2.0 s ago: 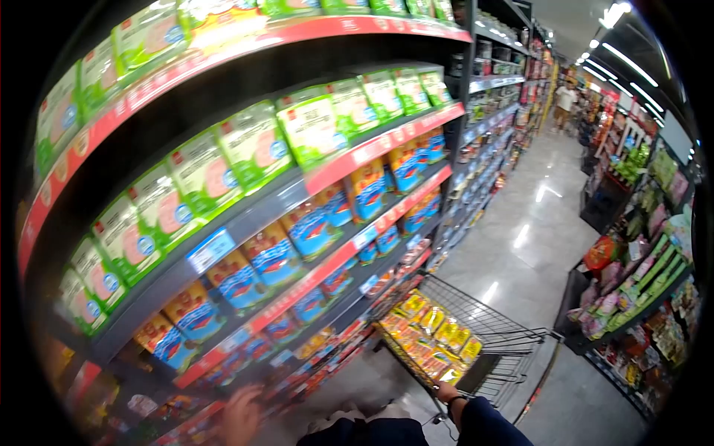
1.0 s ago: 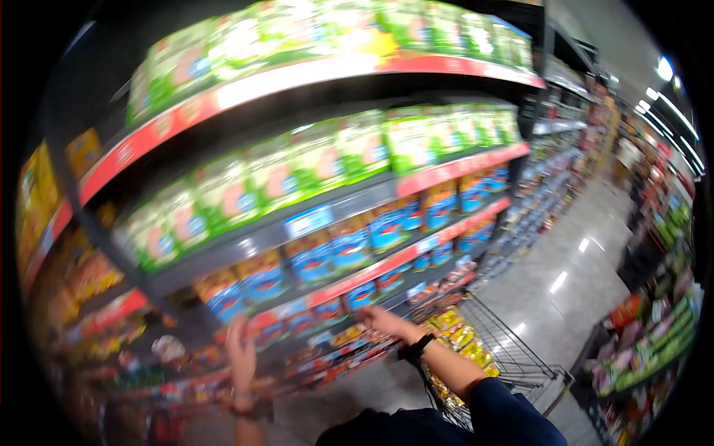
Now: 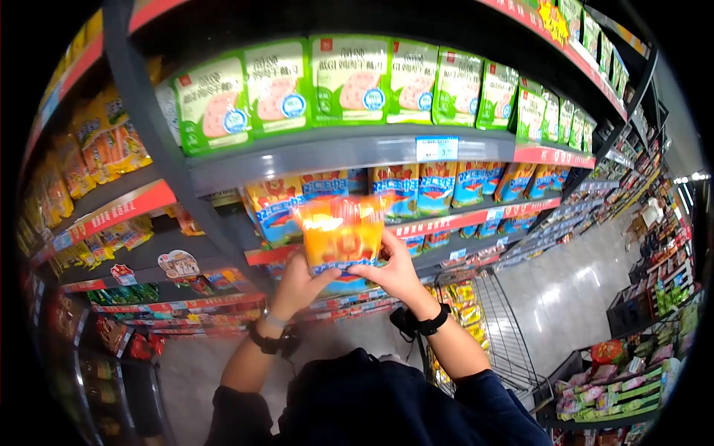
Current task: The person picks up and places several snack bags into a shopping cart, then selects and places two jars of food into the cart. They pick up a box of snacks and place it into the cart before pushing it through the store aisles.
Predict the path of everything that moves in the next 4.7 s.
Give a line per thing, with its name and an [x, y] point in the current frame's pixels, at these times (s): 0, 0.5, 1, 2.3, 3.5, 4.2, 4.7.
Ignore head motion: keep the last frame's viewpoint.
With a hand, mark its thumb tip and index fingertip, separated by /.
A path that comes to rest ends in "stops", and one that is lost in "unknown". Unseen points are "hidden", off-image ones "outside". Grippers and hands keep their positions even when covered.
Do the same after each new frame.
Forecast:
orange and blue sausage bag: [340, 236] [413, 272] [469, 366] [451, 367] stops
orange and blue sausage bag: [394, 192] [394, 192] [394, 192] [390, 190] [451, 290] [447, 366] [435, 365]
left hand: [340, 261]/[337, 241] [400, 285]/[399, 277] [426, 299]/[424, 304] [384, 186]/[377, 176] [430, 258]/[420, 233] [418, 310]/[407, 300] [392, 312]/[387, 297]
right hand: [351, 261]/[353, 231] [421, 285]/[423, 270] [470, 364]/[470, 365] [413, 184]/[420, 175] [474, 291]/[474, 280] [461, 358]/[461, 362] [464, 302]/[462, 299]

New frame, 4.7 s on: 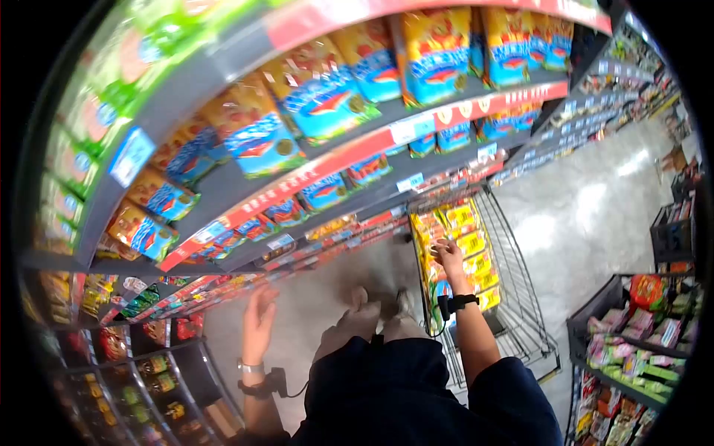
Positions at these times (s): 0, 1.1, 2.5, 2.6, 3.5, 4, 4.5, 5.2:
orange and blue sausage bag: [252, 128] [263, 236] [451, 270] stops
orange and blue sausage bag: [318, 91] [318, 91] hidden hidden [328, 99] [326, 102] [263, 290] [338, 260]
left hand: [273, 301]/[268, 281] [211, 233]/[191, 223] [317, 293]/[301, 260] [319, 294]/[301, 262] [232, 200]/[223, 174] [230, 196]/[225, 166] [211, 274]/[199, 258] [293, 271]/[298, 251]
right hand: [436, 244]/[435, 239] [212, 251]/[194, 219] [459, 285]/[460, 282] [458, 285]/[459, 283] [316, 97]/[349, 67] [299, 132]/[314, 94] [223, 267]/[219, 250] [332, 283]/[331, 256]

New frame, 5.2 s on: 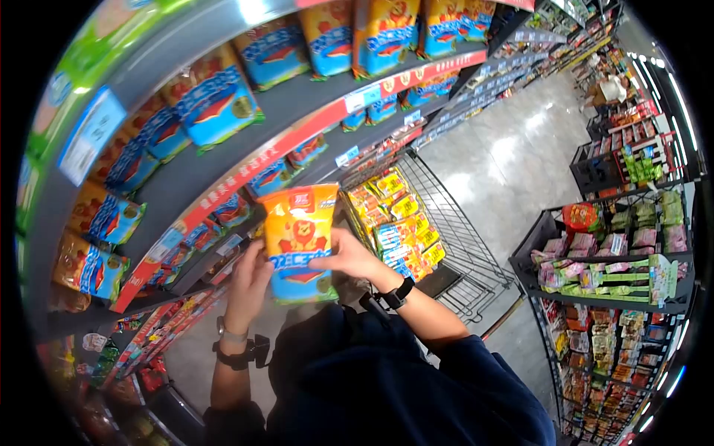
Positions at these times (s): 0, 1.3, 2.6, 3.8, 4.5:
orange and blue sausage bag: [301, 243] [383, 219] [369, 227] hidden hidden
orange and blue sausage bag: [212, 98] hidden hidden [219, 122] [162, 265]
left hand: [271, 260]/[267, 239] [321, 296]/[317, 287] [302, 294]/[300, 277] [152, 312]/[139, 292] [181, 280]/[177, 255]
right hand: [313, 262]/[302, 236] [397, 225]/[400, 225] [402, 277]/[406, 270] [216, 105]/[227, 96] [185, 274]/[181, 231]

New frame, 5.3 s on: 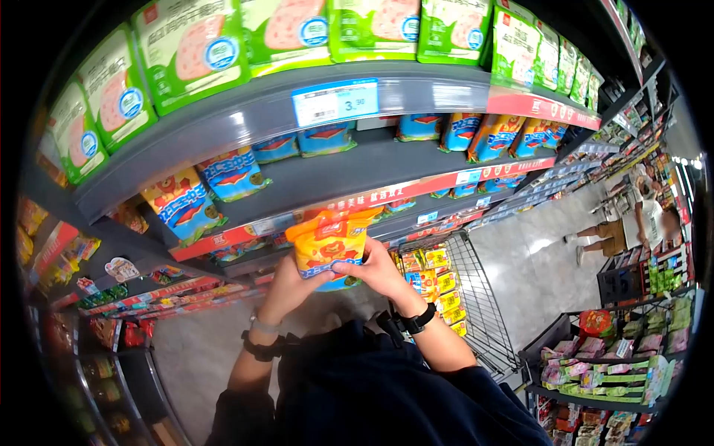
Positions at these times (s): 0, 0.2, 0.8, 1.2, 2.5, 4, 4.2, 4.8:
orange and blue sausage bag: [330, 248] [350, 227] [426, 137] [424, 140] [419, 135] stops
orange and blue sausage bag: [183, 206] [183, 206] [183, 206] [183, 206] [188, 257] [380, 295] [401, 279] [437, 337]
orange and blue sausage bag: [233, 174] [233, 174] [233, 174] [233, 174] [258, 210] [417, 258] stops
left hand: [333, 269]/[326, 245] [351, 252]/[342, 229] [429, 133]/[420, 116] [403, 140]/[394, 130] [196, 256]/[176, 234] [383, 303]/[378, 294] [404, 284]/[399, 278] [417, 301]/[413, 289]
right hand: [335, 263]/[335, 237] [357, 244]/[362, 217] [445, 132]/[454, 120] [441, 142]/[459, 128] [231, 235]/[223, 203] [419, 269]/[415, 268] [426, 271]/[412, 269] [443, 331]/[442, 329]

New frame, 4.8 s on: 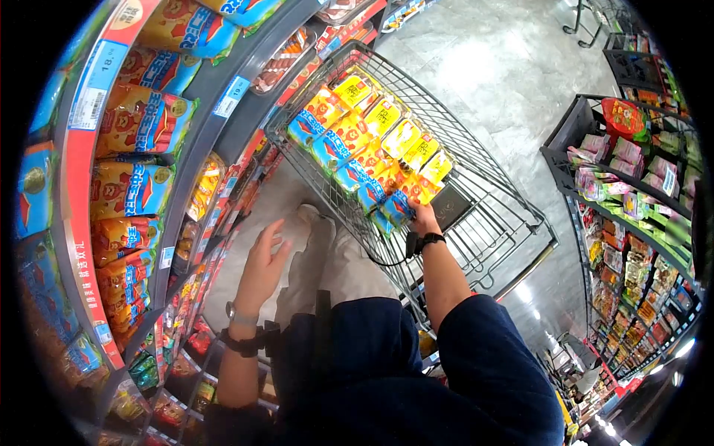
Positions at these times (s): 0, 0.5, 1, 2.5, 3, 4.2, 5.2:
wire shopping cart: [418, 178] [418, 178] [418, 178] [497, 117] [516, 83] [527, 56] [527, 56]
orange and blue sausage bag: [404, 202] [397, 213] [476, 129] stops
left hand: [288, 241]/[280, 218] [269, 270]/[260, 246] [208, 315]/[198, 290] [192, 294]/[181, 271] [245, 264]/[224, 233] [73, 281]/[51, 249] unknown
right hand: [406, 193]/[407, 187] [406, 206]/[413, 204] [372, 183]/[381, 180] [409, 139]/[412, 136] [455, 116]/[452, 93] outside unknown

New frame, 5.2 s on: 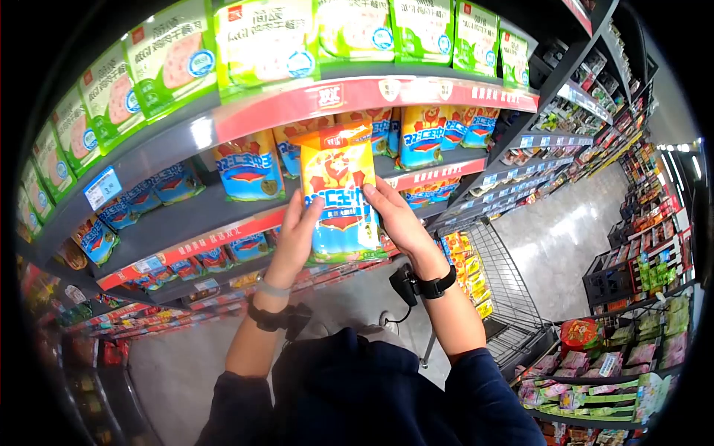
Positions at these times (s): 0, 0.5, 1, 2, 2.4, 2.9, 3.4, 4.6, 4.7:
large orange and blue sausage bag: [340, 194] [408, 208] [496, 279] [487, 305] stops
large orange and blue sausage bag: [422, 136] [422, 136] [422, 136] [422, 136] [422, 136] [408, 135] [417, 174] [465, 292] [459, 286]
left hand: [320, 194]/[324, 184] [389, 223]/[375, 204] [444, 258]/[434, 247] [441, 261]/[434, 248] [408, 212]/[402, 199] [415, 154]/[398, 135] [414, 200]/[405, 176] [432, 242]/[418, 214] [438, 244]/[426, 217]
right hand: [367, 179]/[352, 173] [432, 223]/[417, 194] [495, 283]/[494, 280] [487, 292]/[484, 294] [484, 202]/[476, 194] [423, 157]/[433, 132] [427, 201]/[430, 174] [469, 296]/[466, 301] [466, 301]/[464, 306]

